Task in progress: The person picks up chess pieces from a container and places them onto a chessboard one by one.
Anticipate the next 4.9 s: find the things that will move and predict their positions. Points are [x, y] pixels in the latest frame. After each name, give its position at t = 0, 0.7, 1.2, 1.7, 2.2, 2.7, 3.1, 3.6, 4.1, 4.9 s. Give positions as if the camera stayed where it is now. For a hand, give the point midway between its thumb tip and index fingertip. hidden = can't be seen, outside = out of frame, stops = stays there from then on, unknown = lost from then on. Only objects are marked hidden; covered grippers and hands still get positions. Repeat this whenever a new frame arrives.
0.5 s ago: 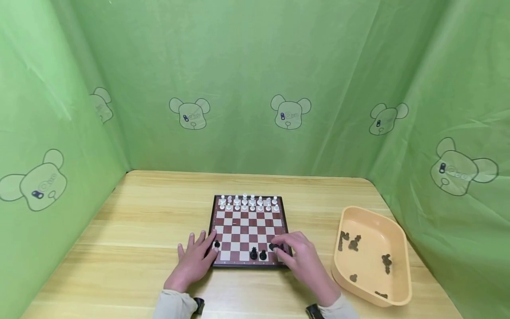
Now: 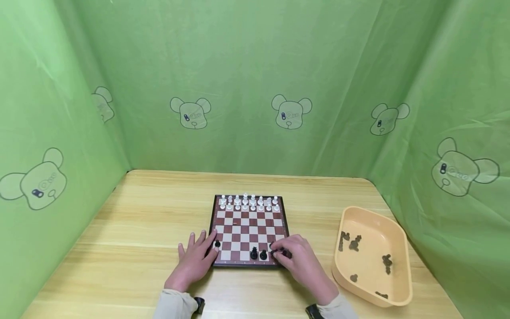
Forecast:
right hand: [285, 250] [284, 253] [284, 252] [284, 252] [286, 252] [321, 228] [359, 234] [359, 261] [359, 269] [361, 243]

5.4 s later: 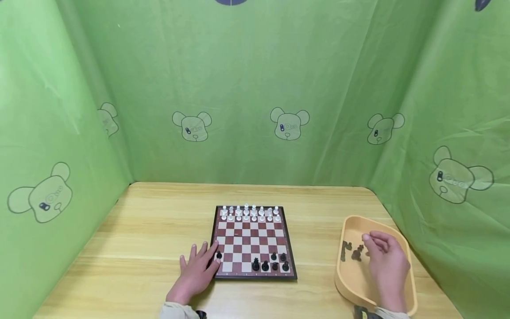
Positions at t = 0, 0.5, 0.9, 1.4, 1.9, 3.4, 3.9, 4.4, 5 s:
black chess pawn: [368, 251] [378, 232] [377, 231] [364, 226] [345, 220] [270, 232] [265, 242] [266, 251] [265, 256]
right hand: [378, 232] [394, 227] [396, 227] [386, 228] [366, 223] [284, 228] [277, 239] [277, 247] [276, 249]

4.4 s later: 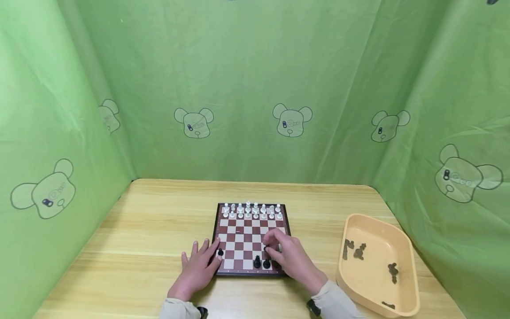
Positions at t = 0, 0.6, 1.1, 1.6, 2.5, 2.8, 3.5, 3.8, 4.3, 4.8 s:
right hand: [278, 245] [277, 248] [276, 248] [276, 250] [328, 225] [351, 222] [356, 245] [356, 244] [358, 243] [359, 239]

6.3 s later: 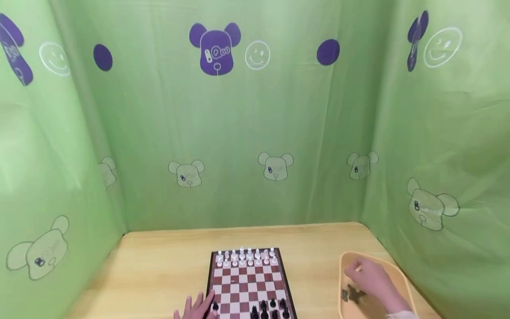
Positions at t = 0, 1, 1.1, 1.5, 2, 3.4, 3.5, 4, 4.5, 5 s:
black chess rook: hidden [337, 243] [334, 242] [311, 243] [294, 245] [235, 275] [231, 279] [217, 289] [214, 302] [215, 314]
right hand: [359, 268] [351, 241] [345, 239] [324, 237] [307, 239] [246, 272] [242, 274] [228, 283] [226, 297] [226, 306]

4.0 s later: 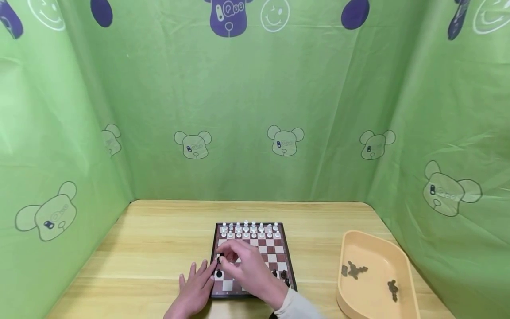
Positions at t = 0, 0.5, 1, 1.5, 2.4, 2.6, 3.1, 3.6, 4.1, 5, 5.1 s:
black chess rook: [221, 259] [217, 271] [217, 282] stops
right hand: [232, 254] [228, 266] [228, 275] [228, 278] [230, 278] [237, 277] [282, 265] [343, 257] [364, 267] [360, 273] [359, 274]

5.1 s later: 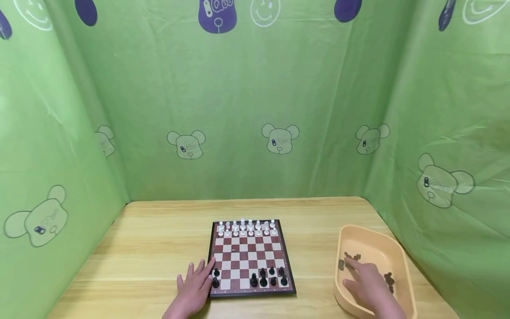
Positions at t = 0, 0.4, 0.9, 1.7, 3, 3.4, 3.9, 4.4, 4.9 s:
black chess pawn: [349, 267] [356, 277] [355, 277] [360, 259] [363, 247] [338, 238] [325, 214] [291, 204] [261, 219]
right hand: [356, 268] [359, 279] [358, 275] [370, 251] [365, 238] [348, 237] [339, 215] [306, 205] [274, 217]

